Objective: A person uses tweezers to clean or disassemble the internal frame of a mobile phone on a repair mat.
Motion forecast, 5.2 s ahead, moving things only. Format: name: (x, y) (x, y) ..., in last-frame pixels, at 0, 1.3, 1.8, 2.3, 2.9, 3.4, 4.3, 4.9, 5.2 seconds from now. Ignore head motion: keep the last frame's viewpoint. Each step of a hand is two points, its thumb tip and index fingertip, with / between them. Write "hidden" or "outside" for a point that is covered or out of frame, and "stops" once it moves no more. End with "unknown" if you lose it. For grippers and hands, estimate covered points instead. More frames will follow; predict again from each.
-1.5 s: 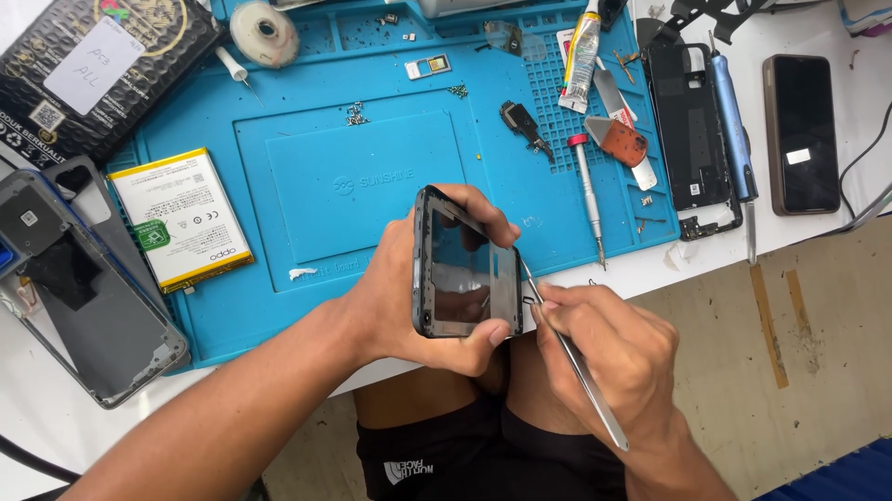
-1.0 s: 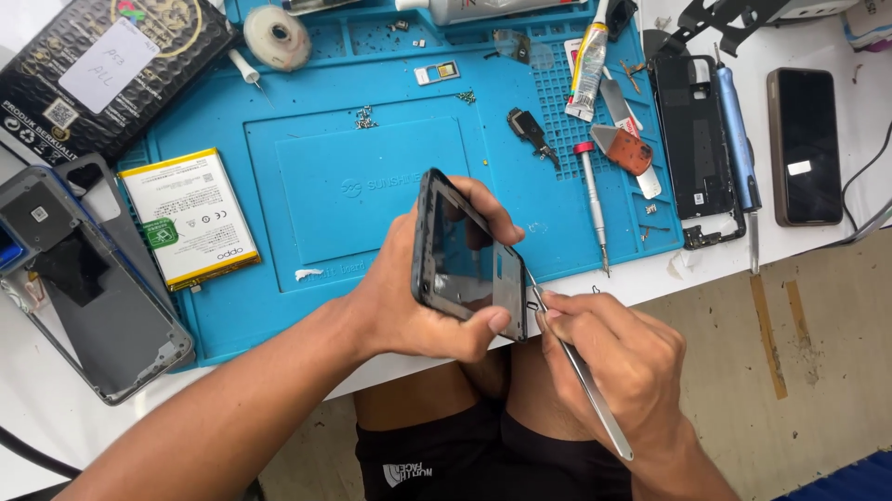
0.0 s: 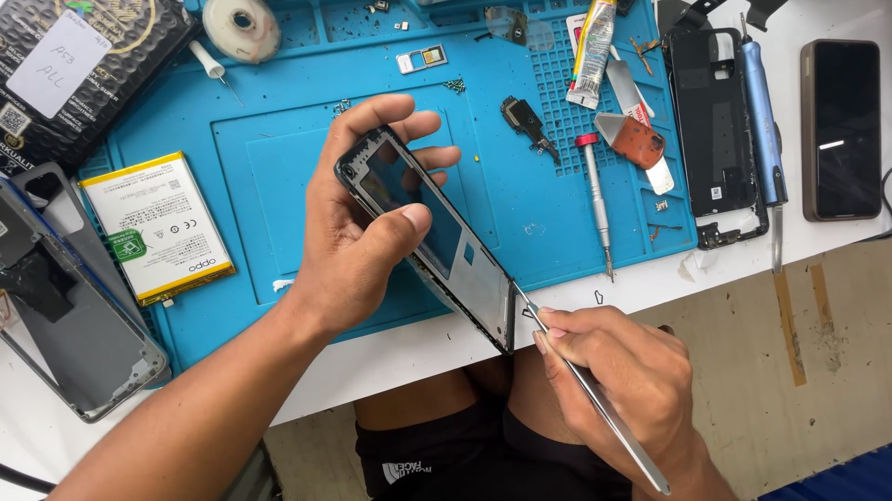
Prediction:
black and grey phone mid-frame: (433, 239) (431, 260) (437, 238) (425, 232) (426, 237) stops
metal tweezers: (591, 390) (572, 404) (586, 389) (575, 364) (594, 378) (600, 373) (575, 344) stops
left hand: (418, 207)/(409, 111) (447, 267)/(419, 125) (416, 182)/(386, 101) (388, 176)/(352, 93) (405, 205)/(353, 97) (411, 209)/(363, 102) (405, 210)/(356, 103) stops
right hand: (540, 334)/(558, 352) (536, 337)/(547, 360) (541, 338)/(558, 354) (530, 321)/(546, 328) (544, 339)/(557, 343) (547, 337)/(561, 341) (525, 309)/(542, 313) stops

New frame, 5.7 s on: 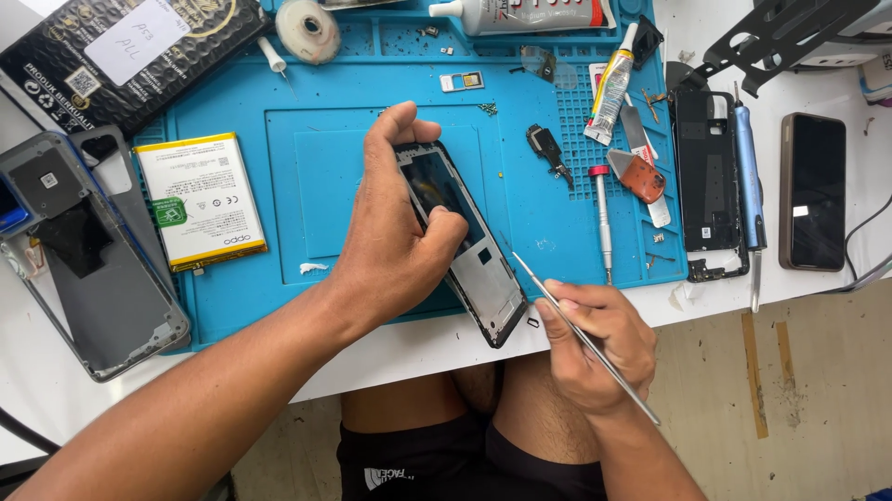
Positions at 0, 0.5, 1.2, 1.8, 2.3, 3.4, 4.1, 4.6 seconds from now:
metal tweezers: (585, 338) (609, 341) (617, 359) (604, 375) (583, 358) (593, 340) (586, 343) (586, 344)
right hand: (540, 305)/(564, 313) (561, 311)/(584, 314) (565, 326)/(587, 331) (558, 333)/(576, 345) (542, 326)/(557, 327) (551, 307)/(568, 304) stops

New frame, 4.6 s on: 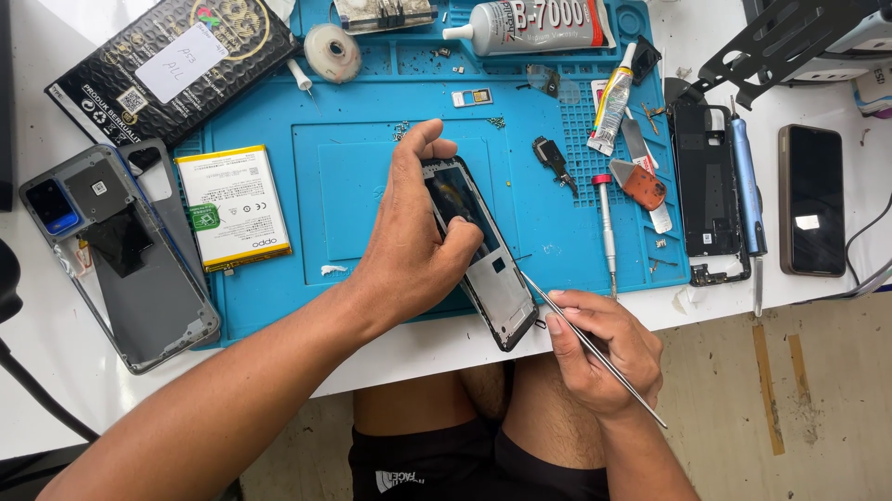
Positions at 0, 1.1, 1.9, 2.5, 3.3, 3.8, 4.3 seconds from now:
metal tweezers: (591, 347) (579, 345) (571, 337) (597, 345) (574, 344) (591, 342) (579, 340)
right hand: (553, 315)/(569, 314) (540, 310)/(550, 309) (530, 303)/(543, 300) (550, 311)/(567, 312) (533, 310)/(545, 306) (546, 309)/(561, 312) (538, 309)/(550, 306)

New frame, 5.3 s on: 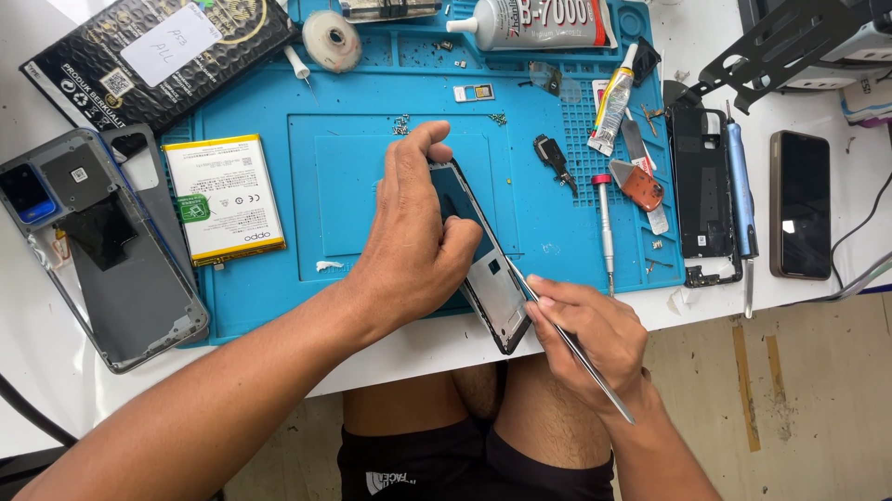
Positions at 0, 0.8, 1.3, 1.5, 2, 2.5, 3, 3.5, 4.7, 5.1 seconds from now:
metal tweezers: (570, 342) (560, 319) (546, 288) (559, 309) (543, 281) (565, 323) (542, 285) (527, 260) (529, 252) (531, 249)
right hand: (527, 307)/(541, 305) (518, 290)/(532, 288) (505, 259)/(514, 256) (515, 278)/(528, 275) (501, 254)/(512, 252) (521, 291)/(535, 289) (504, 258)/(514, 255) (488, 230)/(498, 228) (489, 224)/(496, 221) (490, 217)/(498, 223)

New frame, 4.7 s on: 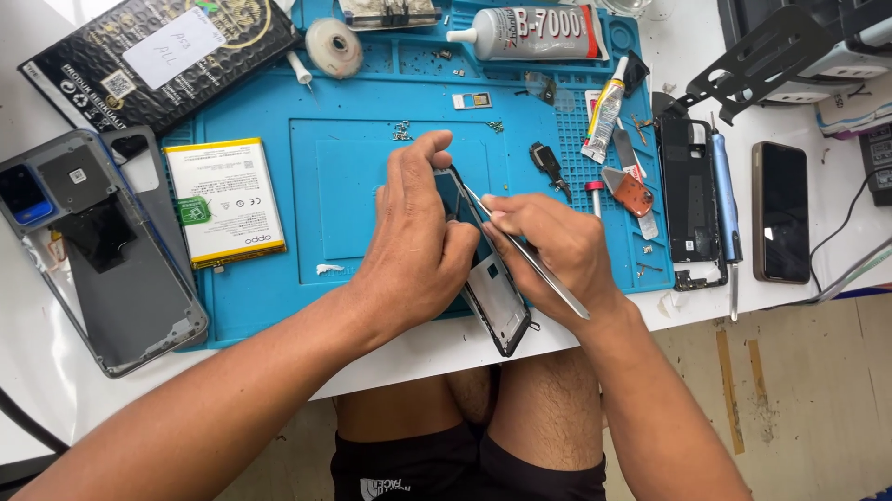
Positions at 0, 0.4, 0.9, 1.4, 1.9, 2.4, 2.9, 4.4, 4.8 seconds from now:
black and grey phone mid-frame: (479, 260) (480, 260) (482, 258) (497, 255) (517, 249) (504, 248) (476, 205) (510, 280) (494, 271)
metal tweezers: (527, 255) (529, 252) (526, 250) (522, 239) (533, 240) (537, 229) (525, 216) (570, 298) (557, 306)
left hand: (452, 226)/(451, 143) (455, 228)/(452, 144) (456, 228)/(453, 143) (496, 245)/(466, 135) (558, 368)/(548, 213) (564, 338)/(541, 204) (491, 300)/(468, 249) (543, 323)/(536, 312) (526, 310)/(510, 266)
right hand: (487, 227)/(494, 224) (489, 220)/(497, 226) (489, 218)/(498, 226) (487, 202)/(495, 211) (506, 199)/(505, 210) (511, 201)/(516, 216) (492, 192)/(497, 194) (521, 266)/(529, 265) (518, 261)/(530, 274)

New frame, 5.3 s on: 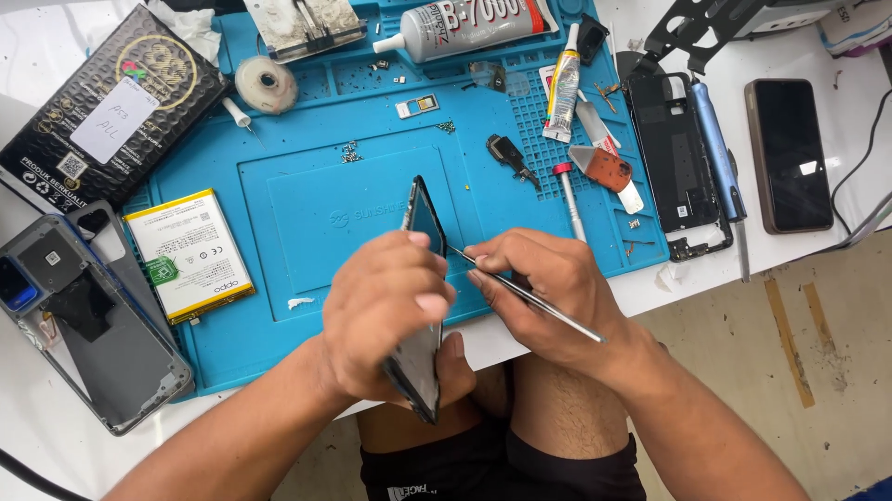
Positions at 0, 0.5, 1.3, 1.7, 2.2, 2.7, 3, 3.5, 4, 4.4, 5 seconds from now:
black and grey phone mid-frame: (421, 295) (364, 263) (351, 247) (347, 245) (334, 247) (331, 241) (330, 242) (337, 246) (342, 243) (345, 249) (341, 253)
metal tweezers: (525, 294) (510, 303) (509, 301) (502, 309) (500, 304) (503, 294) (501, 293) (507, 294) (501, 298) (507, 307) (510, 303)
left hand: (450, 335)/(437, 308) (401, 288)/(335, 206) (380, 267)/(306, 179) (375, 258)/(300, 169) (373, 262)/(301, 174) (367, 254)/(299, 167) (363, 253)/(293, 162) (373, 262)/(305, 169) (372, 262)/(303, 172) (378, 268)/(309, 179) (380, 269)/(313, 178)
right hand: (472, 277)/(483, 274) (463, 270)/(477, 276) (462, 267)/(476, 273) (459, 268)/(472, 274) (456, 273)/(473, 278) (457, 267)/(472, 265) (455, 268)/(471, 266) (460, 269)/(473, 267) (456, 267)/(469, 273) (458, 274)/(472, 278) (460, 273)/(476, 280)

